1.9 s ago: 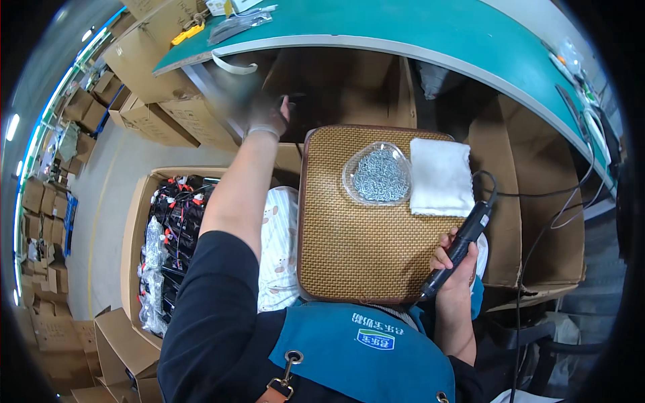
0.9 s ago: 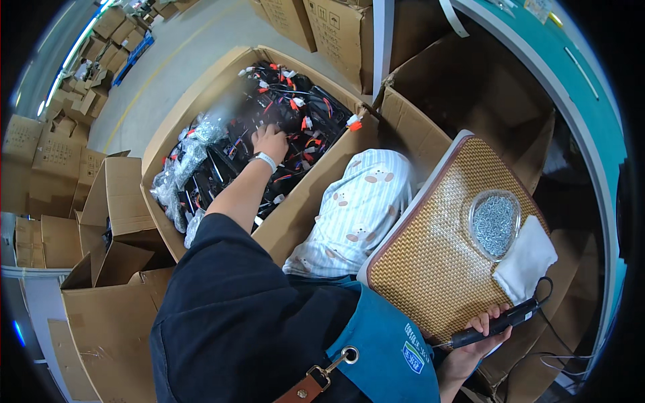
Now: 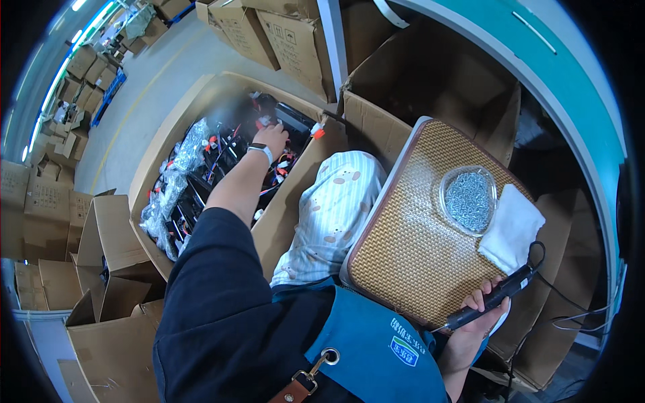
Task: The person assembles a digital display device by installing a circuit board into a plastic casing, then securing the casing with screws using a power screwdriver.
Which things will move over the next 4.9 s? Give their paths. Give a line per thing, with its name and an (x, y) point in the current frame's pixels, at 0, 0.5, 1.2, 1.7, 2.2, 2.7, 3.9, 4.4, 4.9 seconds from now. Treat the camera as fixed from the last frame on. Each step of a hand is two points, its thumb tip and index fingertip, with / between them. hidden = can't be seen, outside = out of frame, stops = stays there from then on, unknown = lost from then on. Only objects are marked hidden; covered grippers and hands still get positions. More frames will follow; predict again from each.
black display device with cable: hidden (233, 116) (392, 264) (413, 254) (405, 258) (407, 255) (426, 274) stops
black power screwdriver: (491, 299) (487, 296) (475, 287) (483, 292) (486, 297) (487, 296) (524, 307) (521, 287) (523, 275)
left hand: (281, 135)/(281, 131) (195, 109)/(198, 109) (378, 188)/(376, 214) (378, 205)/(384, 225) (367, 236)/(373, 241) (388, 242)/(419, 262) (436, 287)/(462, 259) (439, 287)/(462, 258) (440, 286)/(466, 256)
right hand: (507, 297)/(498, 277) (504, 291)/(495, 274) (489, 279)/(482, 264) (499, 286)/(490, 269) (504, 294)/(493, 271) (505, 294)/(494, 271) (530, 315)/(538, 274) (524, 293)/(532, 257) (510, 270)/(520, 244)

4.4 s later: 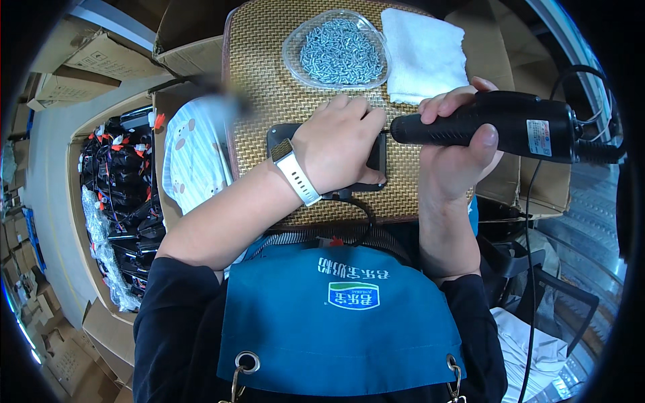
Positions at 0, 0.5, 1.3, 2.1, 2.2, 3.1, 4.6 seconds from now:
black display device with cable: (343, 166) (344, 165) (352, 170) (351, 165) (352, 166) (353, 166) (382, 152)
black power screwdriver: (484, 125) (475, 105) (495, 127) (483, 201) (481, 200) (496, 204) (446, 75)
left hand: (373, 173)/(376, 124) (374, 171)/(381, 118) (381, 137)/(379, 123) (388, 127)/(384, 121) (391, 128)/(385, 121) (389, 127)/(383, 120) (335, 181)/(350, 148)
right hand: (494, 133)/(474, 74) (445, 108)/(442, 64) (511, 132)/(487, 76) (490, 247)/(483, 148) (489, 248)/(478, 149) (525, 257)/(508, 150) (463, 68)/(434, 27)

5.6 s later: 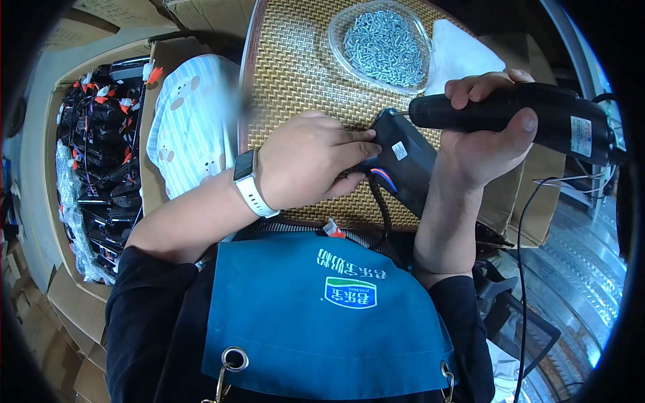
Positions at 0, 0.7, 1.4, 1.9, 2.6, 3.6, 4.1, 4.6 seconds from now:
black display device with cable: (405, 163) (413, 166) (400, 171) (399, 167) (403, 164) (409, 185) (379, 191) (376, 192)
black power screwdriver: (509, 117) (518, 169) (491, 172) (479, 154) (496, 177) (533, 233) (522, 225) (517, 234)
left hand: (352, 174)/(375, 149) (374, 131)/(395, 109) (359, 127)/(387, 107) (353, 148)/(384, 124) (364, 144)/(368, 134) (412, 189)/(429, 157) (400, 179)/(420, 159) (403, 179)/(422, 164)
right hand: (530, 120)/(499, 60) (578, 243)/(571, 140) (523, 243)/(497, 105) (512, 207)/(482, 89) (533, 243)/(518, 126) (552, 254)/(550, 201) (540, 248)/(531, 175) (524, 255)/(528, 183)

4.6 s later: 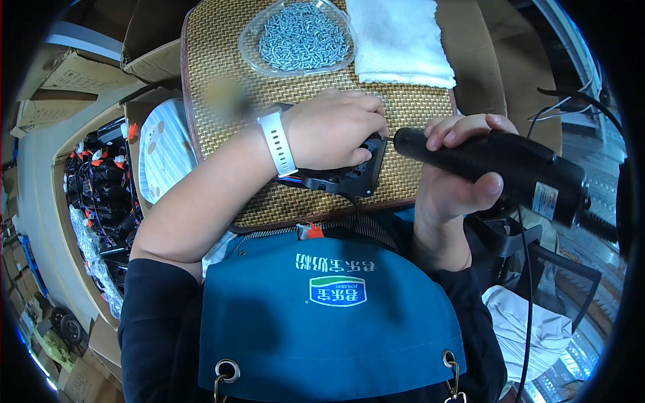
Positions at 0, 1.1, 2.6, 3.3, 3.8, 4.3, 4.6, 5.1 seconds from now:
black display device with cable: (341, 173) (343, 174) (333, 154) (326, 140) (325, 144) (323, 149) (326, 149) (302, 98)
black power screwdriver: (492, 166) (503, 188) (502, 191) (490, 162) (483, 163) (494, 174) (508, 180) (534, 209)
left hand: (364, 153)/(380, 131) (377, 153)/(387, 137) (308, 173)/(377, 131) (362, 115)/(371, 112) (358, 125)/(370, 123) (367, 130)/(376, 124) (377, 138)/(390, 123) (376, 140)/(368, 139)
right hand: (503, 188)/(489, 104) (534, 242)/(523, 142) (524, 259)/(517, 148) (513, 202)/(494, 101) (493, 193)/(483, 104) (515, 221)/(506, 120) (540, 239)/(539, 143) (558, 275)/(572, 192)

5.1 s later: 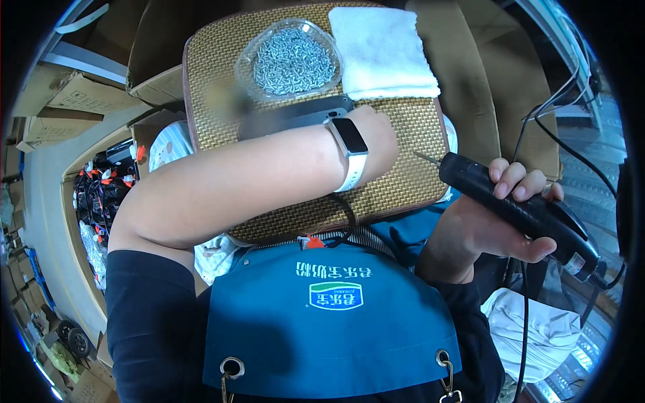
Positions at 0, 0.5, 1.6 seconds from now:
black display device with cable: (297, 121) (305, 137) (325, 95)
black power screwdriver: (519, 209) (521, 212) (416, 163)
left hand: (367, 157)/(360, 155) (334, 92)/(325, 70) (287, 141)/(226, 81)
right hand: (550, 270)/(557, 187) (549, 269)/(553, 190) (448, 173)/(377, 120)

